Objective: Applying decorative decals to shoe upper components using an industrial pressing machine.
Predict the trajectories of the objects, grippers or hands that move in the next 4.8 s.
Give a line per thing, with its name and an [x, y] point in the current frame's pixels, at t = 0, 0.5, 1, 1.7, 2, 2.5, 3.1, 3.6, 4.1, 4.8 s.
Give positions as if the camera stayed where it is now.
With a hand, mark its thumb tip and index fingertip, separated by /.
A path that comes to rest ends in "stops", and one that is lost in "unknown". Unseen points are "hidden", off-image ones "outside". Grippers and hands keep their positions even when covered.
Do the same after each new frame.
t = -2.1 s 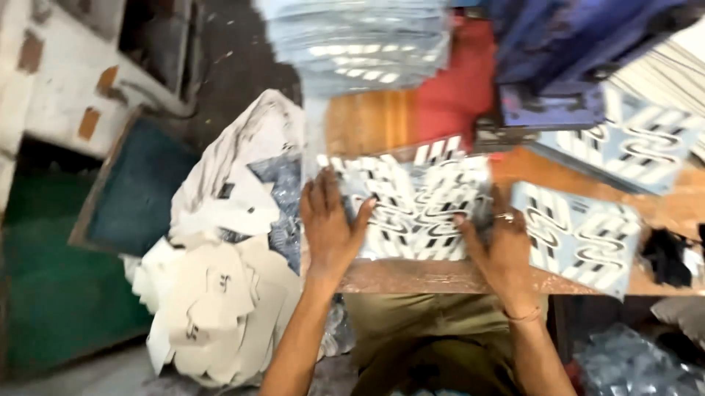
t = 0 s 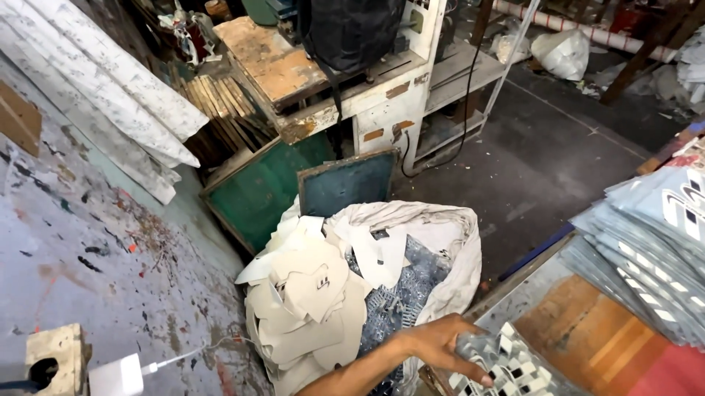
stack of striped decal sheets: [509, 369] outside outside outside outside outside outside outside stops
left hand: [479, 381]/[484, 353] [532, 395]/[541, 339] outside/[550, 340] outside/[558, 383] outside/[576, 365] outside/[534, 385] outside outside outside outside

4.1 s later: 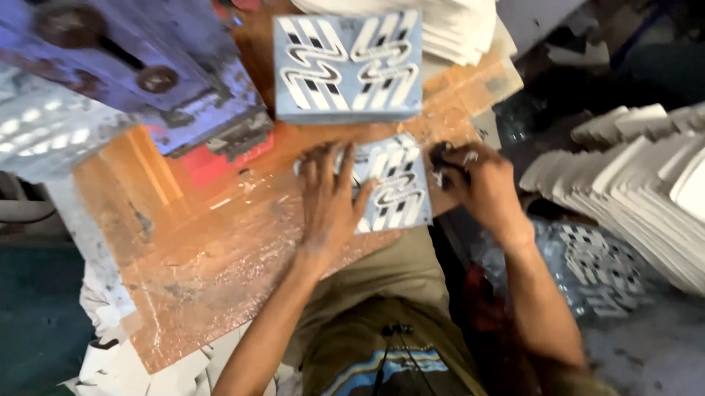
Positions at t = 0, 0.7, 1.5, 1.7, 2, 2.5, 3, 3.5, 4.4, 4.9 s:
black wiping cloth: [446, 163] [394, 208] [437, 203] [419, 192] [398, 214] [413, 231] [454, 226] [448, 212] [395, 247] [427, 190]
clear striped decal sheet: [369, 187] [369, 187] [244, 215] [237, 224] [237, 224] [237, 224] [237, 224] hidden hidden hidden
clear striped decal sheet: hidden hidden [362, 187] [362, 187] [362, 187] [362, 187] [369, 192] [244, 221] [228, 230] hidden
left hand: [375, 188]/[353, 150] [364, 176]/[350, 157] [247, 208]/[237, 189] [365, 185]/[346, 152] [363, 178]/[348, 154] [359, 172]/[351, 163] [348, 166]/[352, 159] [257, 203]/[239, 176] [351, 188]/[340, 175] [326, 198]/[299, 159]
right hand: [452, 174]/[448, 154] [402, 199]/[396, 188] [438, 203]/[441, 188] [414, 202]/[415, 186] [398, 211]/[401, 205] [412, 235]/[411, 221] [458, 225]/[462, 212] [439, 208]/[444, 193] [391, 242]/[387, 232] [417, 192]/[421, 181]

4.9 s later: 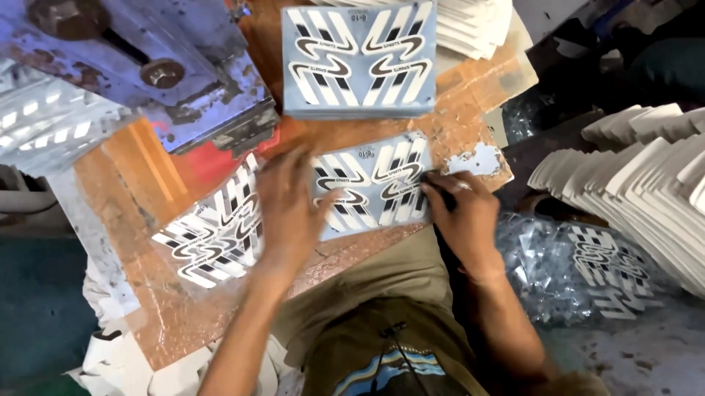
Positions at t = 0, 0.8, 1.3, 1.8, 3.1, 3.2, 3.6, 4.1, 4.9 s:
black wiping cloth: [437, 189] [406, 242] [434, 196] [391, 156] [407, 256] [402, 201] [399, 239] [461, 246] [456, 225]
clear striped decal sheet: [369, 185] [367, 190] [195, 246] [195, 246] [195, 246] [195, 246] [195, 246] [195, 246] hidden
clear striped decal sheet: hidden hidden [368, 188] [368, 188] [368, 188] [368, 188] [368, 188] [377, 194] [225, 250]
left hand: [333, 195]/[306, 155] [353, 174]/[345, 161] [323, 193]/[298, 149] [363, 174]/[354, 154] [375, 181]/[354, 148] [371, 183]/[353, 153] [366, 180]/[347, 154] [367, 180]/[358, 161] [187, 229]/[185, 198]
right hand: [427, 191]/[432, 180] [398, 237]/[397, 227] [427, 194]/[432, 183] [385, 164]/[385, 161] [401, 247]/[396, 237] [391, 201]/[389, 193] [393, 236]/[393, 226] [457, 239]/[461, 231] [465, 225]/[468, 207]

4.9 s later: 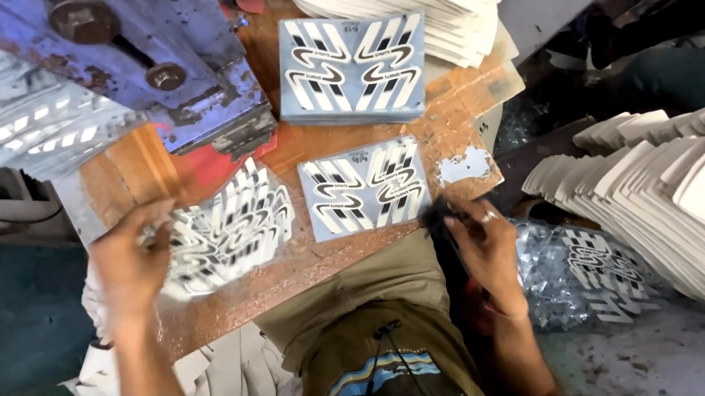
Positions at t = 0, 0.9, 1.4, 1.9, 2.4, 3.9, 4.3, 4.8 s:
black wiping cloth: [441, 217] [374, 158] [450, 219] [414, 226] [388, 232] [422, 181] [395, 218] [417, 218]
clear striped decal sheet: [215, 242] [186, 242] hidden hidden hidden hidden hidden hidden
clear striped decal sheet: [365, 188] [365, 188] [243, 236] [211, 223] [211, 223] hidden hidden hidden
left hand: [178, 222]/[177, 191] [351, 176]/[334, 150] [214, 222]/[212, 208] [355, 173]/[334, 147] [354, 169]/[336, 145] [345, 183]/[320, 148] [350, 167]/[339, 145] [339, 187]/[337, 174]
right hand: [449, 217]/[451, 199] [370, 165]/[372, 162] [448, 214]/[453, 205] [404, 214]/[407, 208] [381, 225]/[382, 220] [415, 177]/[419, 172] [392, 205]/[389, 198] [409, 218]/[408, 208]

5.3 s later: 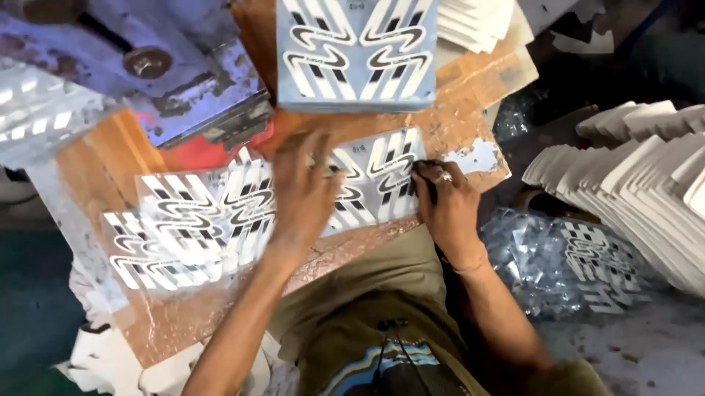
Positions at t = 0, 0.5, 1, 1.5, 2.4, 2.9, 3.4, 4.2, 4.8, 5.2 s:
black wiping cloth: [424, 178] [382, 181] [458, 245] [432, 182] [428, 229] [454, 238] [422, 172] [376, 198] [420, 192] [402, 228]
clear striped decal sheet: [366, 179] [366, 179] [364, 182] [216, 221] [216, 221] hidden hidden hidden hidden hidden
clear striped decal sheet: hidden hidden hidden [370, 181] [373, 185] [310, 232] [209, 228] [209, 228] hidden hidden
clear striped decal sheet: hidden hidden hidden hidden hidden [373, 183] [373, 183] [373, 183] [215, 222] [199, 226]
left hand: [342, 179]/[326, 141] [358, 170]/[345, 141] [322, 195]/[338, 174] [360, 181]/[338, 137] [362, 164]/[351, 146] [283, 220]/[278, 191] [361, 173]/[340, 135] [356, 156]/[349, 132] [269, 198]/[254, 159] [362, 179]/[344, 144]
right hand: [418, 178]/[421, 171] [378, 181]/[379, 176] [456, 243]/[460, 234] [422, 181]/[427, 177] [429, 226]/[426, 220] [468, 237]/[463, 221] [428, 180]/[426, 165] [386, 200]/[379, 194] [429, 190]/[432, 178] [406, 225]/[404, 215]

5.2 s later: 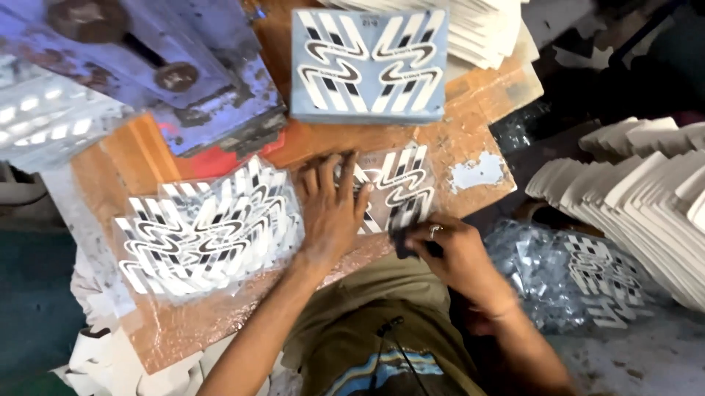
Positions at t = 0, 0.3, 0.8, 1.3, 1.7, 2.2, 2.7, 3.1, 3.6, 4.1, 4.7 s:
black wiping cloth: [409, 241] [391, 187] [508, 241] hidden hidden hidden hidden hidden hidden hidden hidden
clear striped decal sheet: [372, 194] [372, 194] [327, 275] [221, 240] hidden hidden hidden hidden hidden hidden hidden
bundle of striped decal sheets: hidden hidden hidden [218, 239] [213, 256] [186, 295] [166, 302] [240, 269] [254, 268] [369, 226] [383, 72]
left hand: [370, 191]/[352, 158] [370, 193]/[359, 159] [296, 252]/[298, 236] [164, 245]/[112, 226] [174, 263]/[99, 259] [145, 291]/[97, 284] [122, 348]/[108, 339] [213, 292]/[164, 270] [224, 294]/[177, 266] [329, 237]/[302, 202] [329, 222]/[275, 176]
right hand: [413, 238]/[411, 228] [393, 190]/[391, 182] [498, 235]/[504, 228] [456, 234]/[462, 224] [271, 249]/[282, 199] [239, 303]/[238, 242] [198, 299]/[198, 245] [297, 260]/[267, 240] [295, 260]/[291, 229] [414, 220]/[419, 196] [447, 71]/[467, 71]

